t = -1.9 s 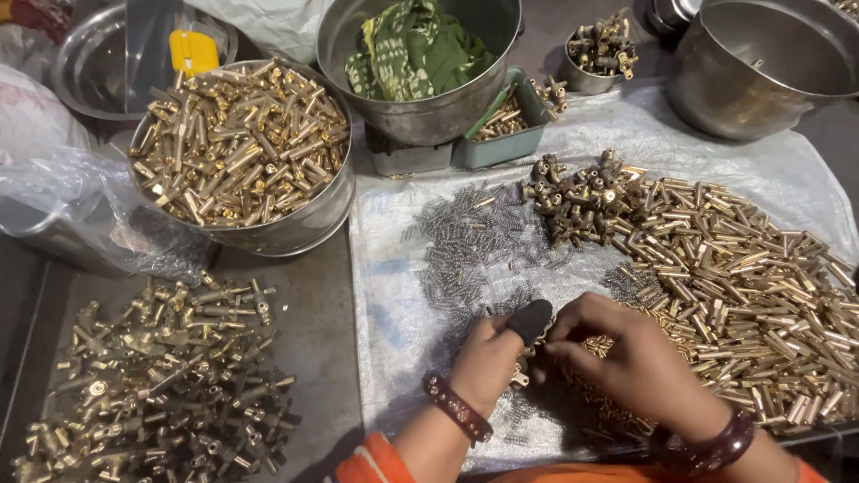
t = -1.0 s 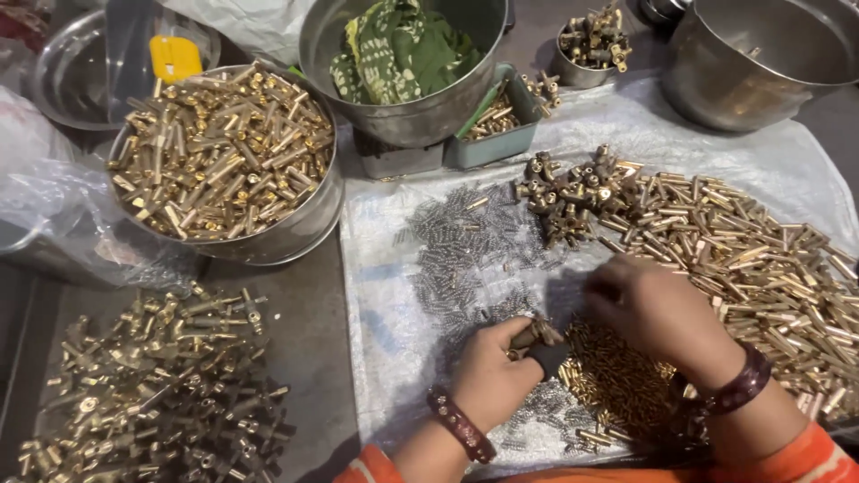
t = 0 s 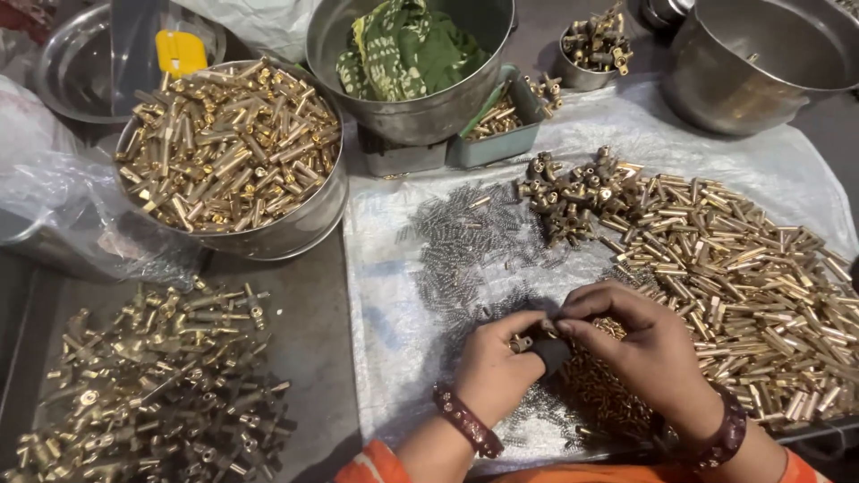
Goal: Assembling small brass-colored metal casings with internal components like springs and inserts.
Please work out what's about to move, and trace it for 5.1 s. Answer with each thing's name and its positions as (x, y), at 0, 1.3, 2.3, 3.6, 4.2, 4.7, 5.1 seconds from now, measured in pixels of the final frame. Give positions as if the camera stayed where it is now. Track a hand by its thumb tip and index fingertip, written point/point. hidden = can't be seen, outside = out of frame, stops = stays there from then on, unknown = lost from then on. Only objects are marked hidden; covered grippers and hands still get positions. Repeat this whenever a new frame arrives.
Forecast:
bunch of flanged brass casings: (534, 339) (540, 348) (535, 351) (520, 376) (528, 339) (517, 321) (531, 328)
left hand: (558, 347)/(557, 319) (563, 356)/(558, 336) (527, 309)/(548, 331) (534, 310)/(543, 337) (568, 349)/(567, 344) (554, 327)/(557, 311) (561, 334)/(566, 310)
right hand: (570, 329)/(571, 313) (565, 333)/(552, 327) (578, 319)/(573, 303) (555, 360)/(544, 329) (588, 231)/(593, 217) (570, 264)/(567, 246) (535, 273)/(537, 258)

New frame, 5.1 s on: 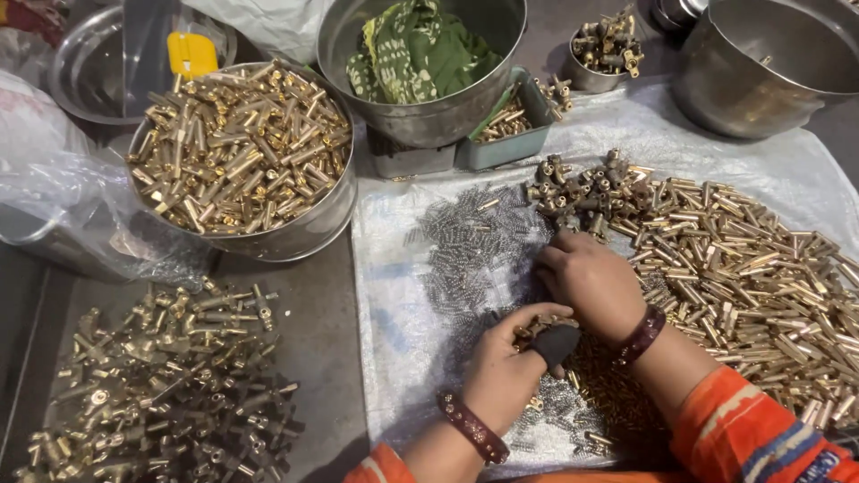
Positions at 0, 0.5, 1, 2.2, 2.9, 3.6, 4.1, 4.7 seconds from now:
bunch of flanged brass casings: (537, 331) (532, 329) (532, 333) (542, 333) (548, 352) (543, 355) (551, 378) (536, 361)
left hand: (568, 338)/(572, 314) (546, 346)/(553, 318) (552, 342)/(559, 322) (564, 348)/(571, 330) (579, 368)/(579, 344) (564, 374)/(574, 357) (567, 345)/(577, 365) (539, 324)/(554, 337)
right hand: (541, 276)/(542, 261) (580, 287)/(571, 266) (589, 332)/(579, 326) (631, 274)/(632, 251) (591, 326)/(581, 316) (570, 352)/(571, 325) (600, 350)/(587, 316) (606, 320)/(579, 297)

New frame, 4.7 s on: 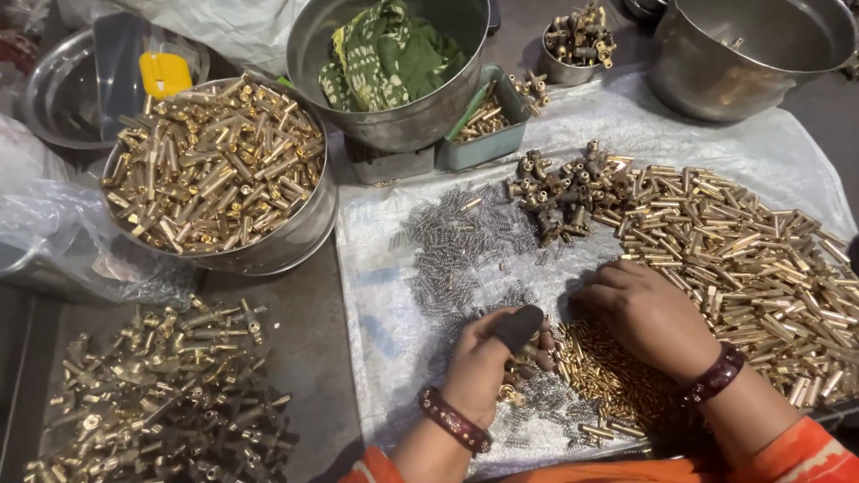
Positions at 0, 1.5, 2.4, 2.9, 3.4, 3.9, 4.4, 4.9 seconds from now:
bunch of flanged brass casings: (529, 357) (505, 369) (232, 446) hidden hidden hidden hidden hidden
handful of flanged brass casings: hidden hidden hidden hidden (554, 353) (539, 354) (525, 355) (513, 356)
left hand: (529, 320)/(545, 331) (496, 327)/(521, 342) (192, 366)/(212, 333) (25, 432)/outside (535, 327)/(564, 321) (547, 373)/(550, 333) (507, 337)/(522, 314) (499, 327)/(514, 317)
right hand: (599, 312)/(571, 290) (557, 374)/(558, 355) (590, 374)/(588, 364) (600, 361)/(591, 348) (598, 326)/(585, 299) (552, 382)/(532, 362) (554, 149)/(543, 117) (533, 370)/(508, 315)

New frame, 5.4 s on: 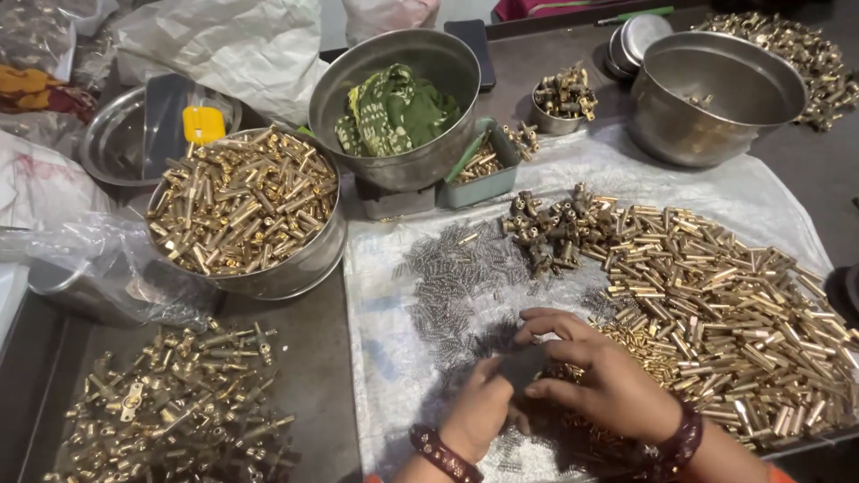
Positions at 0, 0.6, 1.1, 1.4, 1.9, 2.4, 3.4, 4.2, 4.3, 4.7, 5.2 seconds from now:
handful of flanged brass casings: (511, 372) (517, 365) (502, 363) (504, 366) (514, 351) (529, 360) (504, 347) (516, 357) (521, 358) (517, 362) (495, 346)
left hand: (523, 363)/(534, 364) (500, 334)/(533, 374) (482, 327)/(510, 357) (485, 334)/(506, 345) (494, 343)/(493, 377) (520, 344)/(540, 362) (514, 375)/(530, 344) (523, 375)/(540, 357) (523, 381)/(541, 358) (520, 380)/(529, 358) (510, 361)/(524, 334)
right hand: (533, 395)/(524, 367) (591, 316)/(591, 305) (530, 356)/(518, 333) (531, 366)/(520, 342) (541, 366)/(536, 344) (544, 380)/(547, 359) (568, 280)/(550, 266) (551, 295)/(556, 280) (546, 311)/(542, 292) (535, 364)/(523, 347) (579, 254)/(578, 240)

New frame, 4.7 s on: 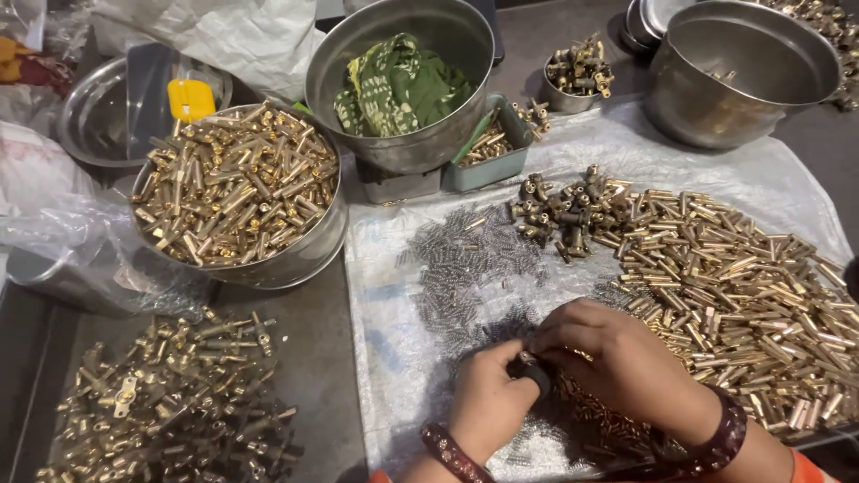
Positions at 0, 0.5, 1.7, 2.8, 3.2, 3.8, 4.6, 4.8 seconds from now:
handful of flanged brass casings: (528, 360) (505, 343) (534, 368) (525, 367) (515, 375) (509, 382) (508, 387) (513, 392)
left hand: (531, 379)/(540, 355) (521, 359)/(535, 330) (555, 385)/(552, 362) (521, 336)/(539, 357) (520, 337)/(537, 363) (502, 325)/(524, 347) (504, 335)/(524, 353) (513, 333)/(525, 358)
right hand: (550, 365)/(537, 347) (595, 246)/(593, 232) (550, 356)/(548, 342) (587, 340)/(571, 318) (589, 339)/(574, 328) (537, 366)/(535, 347) (537, 377)/(534, 352) (540, 380)/(539, 361)

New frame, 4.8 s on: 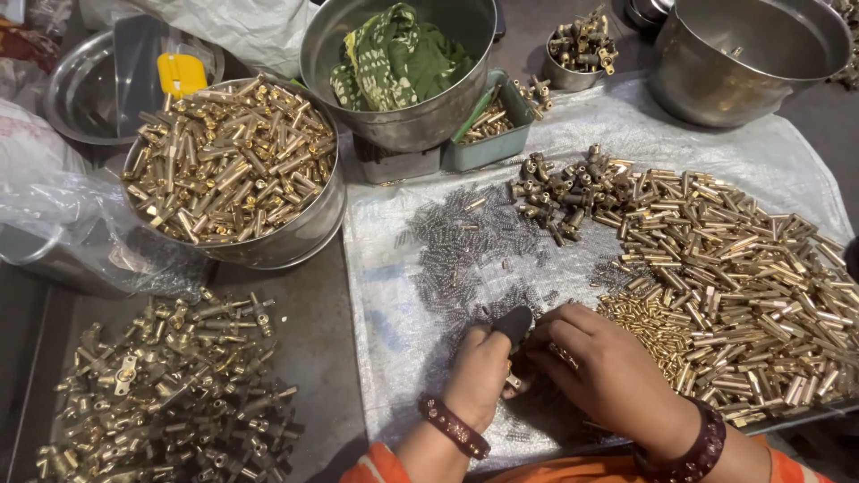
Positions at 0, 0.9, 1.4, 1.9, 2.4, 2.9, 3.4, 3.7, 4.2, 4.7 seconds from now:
handful of flanged brass casings: (514, 376) (496, 316) (503, 326) (520, 324) (529, 326) (515, 324) (518, 325) (510, 325) (530, 346) (524, 327)
left hand: (515, 318)/(526, 342) (521, 330)/(519, 298) (533, 335)/(522, 299) (536, 338)/(547, 334) (540, 343)/(549, 339) (537, 333)/(538, 330) (538, 344)/(540, 332) (543, 334)/(535, 327) (535, 361)/(540, 319) (532, 344)/(548, 317)
right hand: (542, 364)/(541, 345) (575, 242)/(566, 222) (557, 305)/(551, 285) (584, 323)/(572, 307) (565, 330)/(552, 317) (561, 336)/(552, 318) (564, 332)/(557, 312) (560, 330)/(555, 310) (558, 342)/(558, 320) (559, 241)/(566, 230)

